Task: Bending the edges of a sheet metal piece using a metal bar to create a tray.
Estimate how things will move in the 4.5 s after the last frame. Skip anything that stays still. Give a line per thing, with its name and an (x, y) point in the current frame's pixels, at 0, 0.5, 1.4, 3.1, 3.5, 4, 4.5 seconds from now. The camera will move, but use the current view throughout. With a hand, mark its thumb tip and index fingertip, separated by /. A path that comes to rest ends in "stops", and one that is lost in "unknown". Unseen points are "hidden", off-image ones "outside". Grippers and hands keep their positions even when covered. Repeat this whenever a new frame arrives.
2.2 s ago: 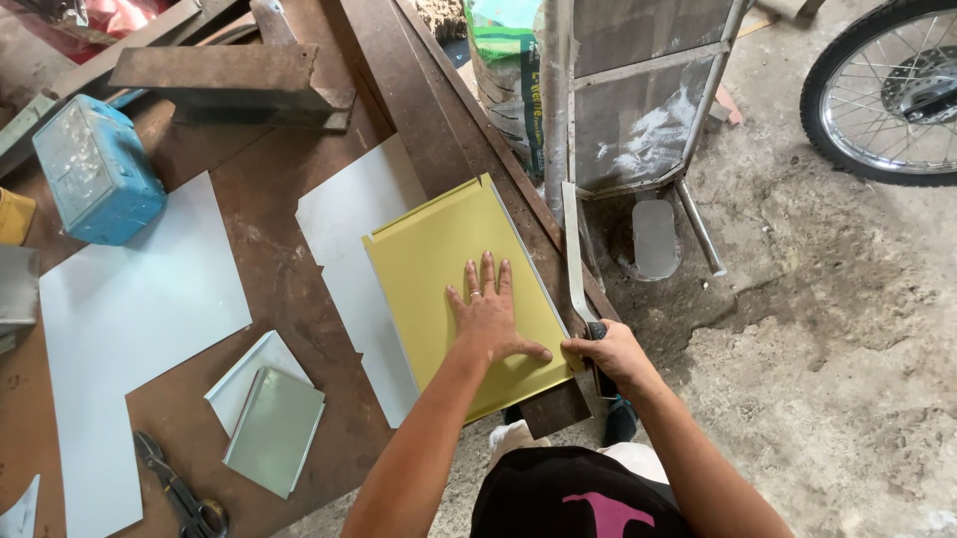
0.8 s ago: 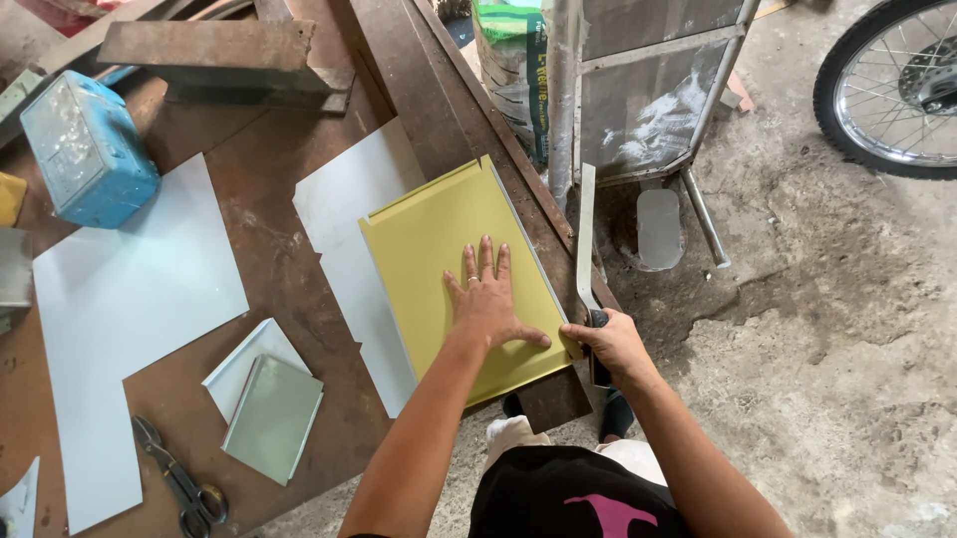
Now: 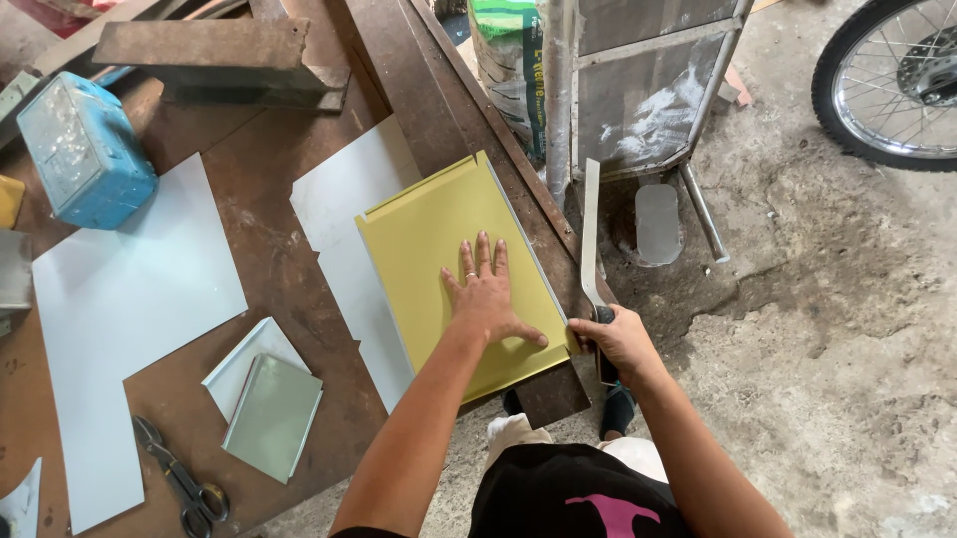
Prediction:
bent metal bar with black handle: (589, 265) (591, 322) (602, 221) hidden (661, 280) (581, 260) (570, 296)
left hand: (545, 348)/(497, 238) (550, 344)/(500, 235) (549, 353)/(497, 243) (541, 326)/(491, 221) stops
right hand: (574, 325)/(583, 327) (623, 377)/(630, 405) (608, 322)/(620, 346) unknown

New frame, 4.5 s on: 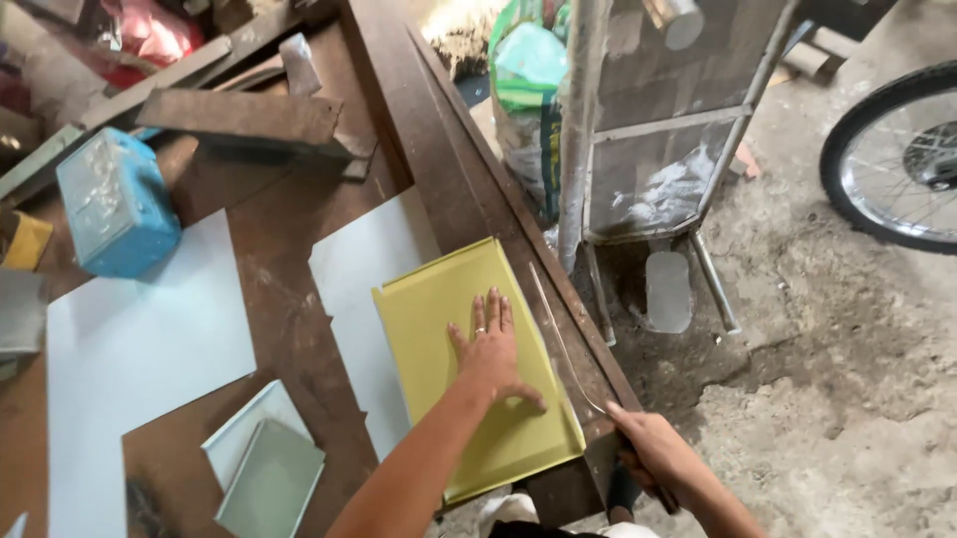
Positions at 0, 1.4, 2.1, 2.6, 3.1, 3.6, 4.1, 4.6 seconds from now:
yellow and grey sheet metal tray: (478, 368) (459, 335) (483, 377) (477, 389) (475, 384) (477, 381) (478, 380) (474, 370)
bent metal bar with black handle: (576, 377) (704, 457) (574, 359) (579, 375) (577, 368) (577, 365) (578, 367) (591, 416)
left hand: (541, 409)/(499, 293) (473, 258)/(430, 275) (415, 345)/(421, 382) (529, 416)/(480, 316) (530, 413)/(479, 308) (533, 423)/(481, 309) (535, 424)/(484, 308) (536, 430)/(489, 309)
right hand: (608, 408)/(625, 445) (718, 514)/outside (570, 434)/(582, 425) (565, 439)/(573, 431) (563, 434)/(567, 427) (565, 430)/(569, 428) (565, 430)/(571, 430) (622, 506)/(645, 522)

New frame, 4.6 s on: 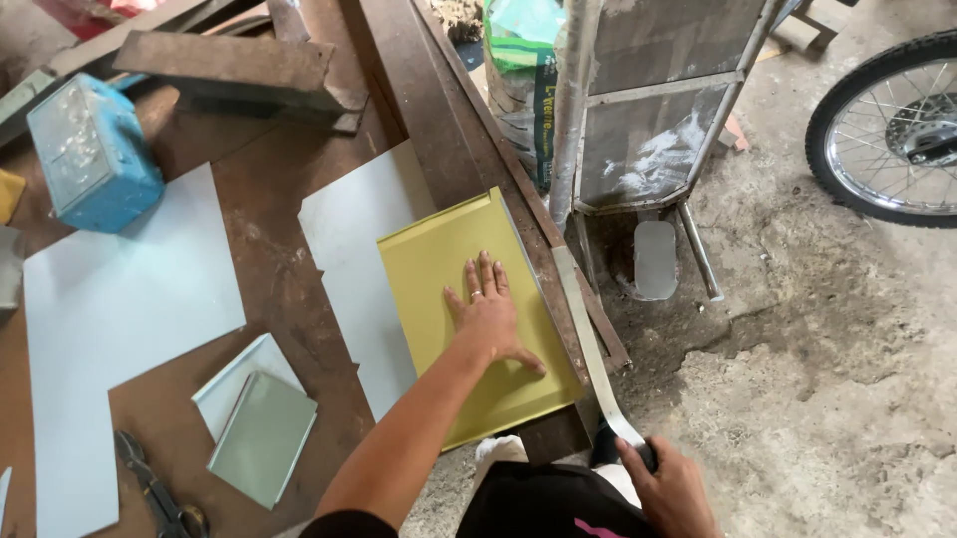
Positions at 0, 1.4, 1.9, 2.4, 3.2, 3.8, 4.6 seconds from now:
bent metal bar with black handle: (592, 363) (568, 311) (584, 238) (620, 288) (686, 422) (628, 402) (631, 279)
left hand: (541, 373)/(493, 258) (539, 366)/(495, 261) (533, 355)/(492, 243) (535, 350)/(494, 241) (553, 371)/(507, 263) (552, 369)/(507, 258) (539, 358)/(504, 247)
right hand: (623, 445)/(645, 460) (557, 377)/(596, 383) (601, 344)/(608, 376) (629, 393)/(627, 391) (713, 482)/(696, 499) (657, 448)/(659, 479) (647, 341)/(638, 376)

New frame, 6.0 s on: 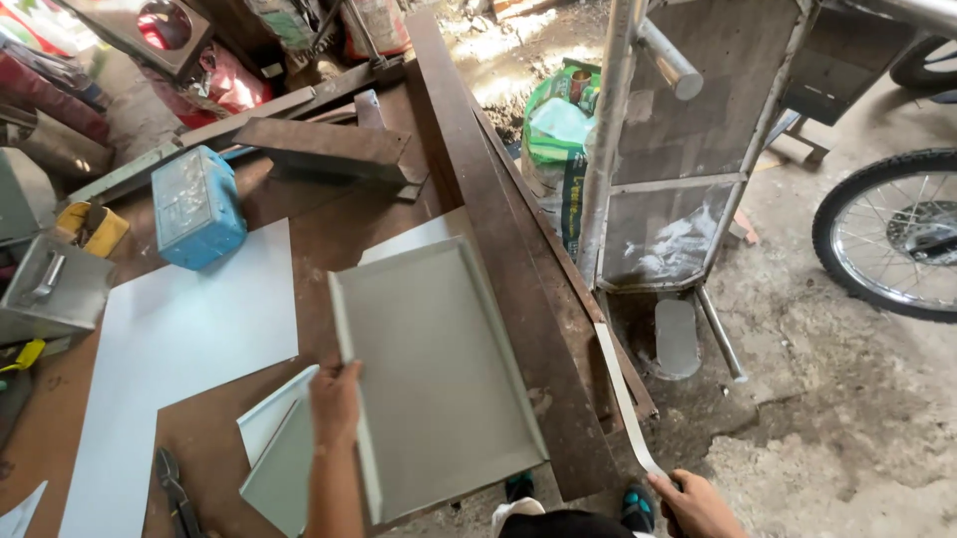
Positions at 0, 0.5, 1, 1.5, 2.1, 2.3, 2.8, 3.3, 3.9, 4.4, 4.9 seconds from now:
yellow and grey sheet metal tray: (434, 377) (506, 401) (512, 401) (512, 400) (509, 402) (504, 384) stops
bent metal bar with black handle: (627, 415) (587, 375) (588, 372) (613, 331) (602, 446) (649, 430) (669, 431) (601, 436) (603, 380) (592, 332) (594, 364)
left hand: (354, 364)/(358, 354) (466, 375)/(451, 376) (473, 375)/(462, 379) (476, 375)/(465, 376) (476, 404)/(471, 403) (479, 391)/(464, 391) (481, 391)/(465, 389) (481, 391)/(465, 389) (480, 391)/(467, 390) (476, 388)/(460, 388) (476, 390)/(459, 389)
right hand: (651, 474)/(662, 499) (620, 445)/(633, 460) (615, 432)/(627, 459) (637, 427)/(645, 463) (652, 527)/outside outside (685, 537)/outside (647, 505)/(663, 534) (632, 448)/(648, 459) (623, 382)/(630, 375) (628, 422)/(637, 413)

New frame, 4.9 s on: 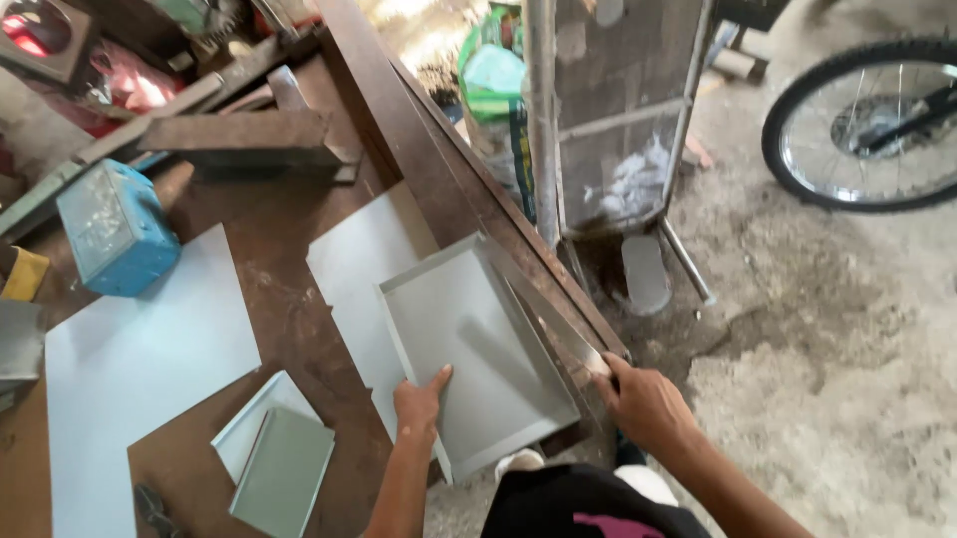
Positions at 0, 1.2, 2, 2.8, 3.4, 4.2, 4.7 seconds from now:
yellow and grey sheet metal tray: (477, 357) (475, 351) (463, 333) (453, 340) (492, 370) (494, 380) (483, 359)
bent metal bar with black handle: (559, 324) (624, 421) (599, 412) (571, 397) (606, 309) (567, 360) (621, 345)
left hand: (449, 369)/(433, 371) (450, 366)/(433, 369) (465, 384)/(487, 392) (404, 332)/(401, 342) (457, 367)/(441, 373) (456, 369)/(441, 372) (449, 358)/(444, 368)
right hand: (599, 376)/(607, 365) (692, 511)/(692, 481) (662, 495)/(669, 464) (649, 478)/(639, 452) (646, 406)/(647, 425) (607, 401)/(628, 424) (660, 431)/(673, 469)

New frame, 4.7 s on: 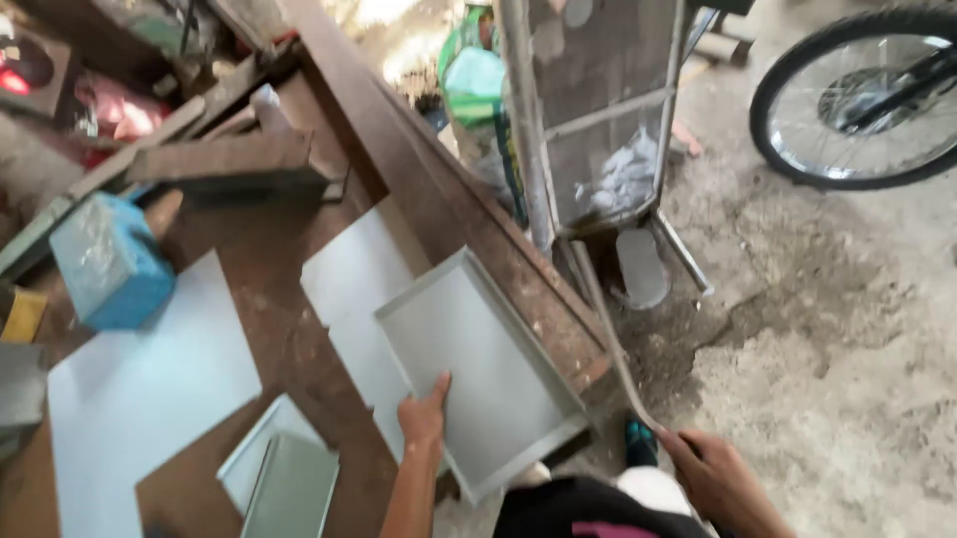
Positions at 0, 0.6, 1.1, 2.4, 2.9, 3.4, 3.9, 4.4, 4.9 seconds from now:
bent metal bar with black handle: (616, 351) (593, 404) (576, 348) (568, 372) (620, 382) (620, 439) (619, 415) (557, 340) (534, 324)
left hand: (444, 373)/(440, 383) (445, 370)/(433, 378) (450, 368)/(430, 374) (446, 369)/(433, 372) (444, 364)/(430, 371) (443, 364)/(427, 367) (445, 367)/(433, 370) (447, 365)/(434, 371) (437, 375)/(427, 384)
right hand: (659, 437)/(674, 475) (656, 462)/(669, 485) (616, 423)/(640, 453) (620, 427)/(652, 444) (680, 468)/(705, 490) (702, 519)/(734, 527) (688, 506)/(711, 510) (604, 404)/(612, 372) (575, 368)/(594, 363)

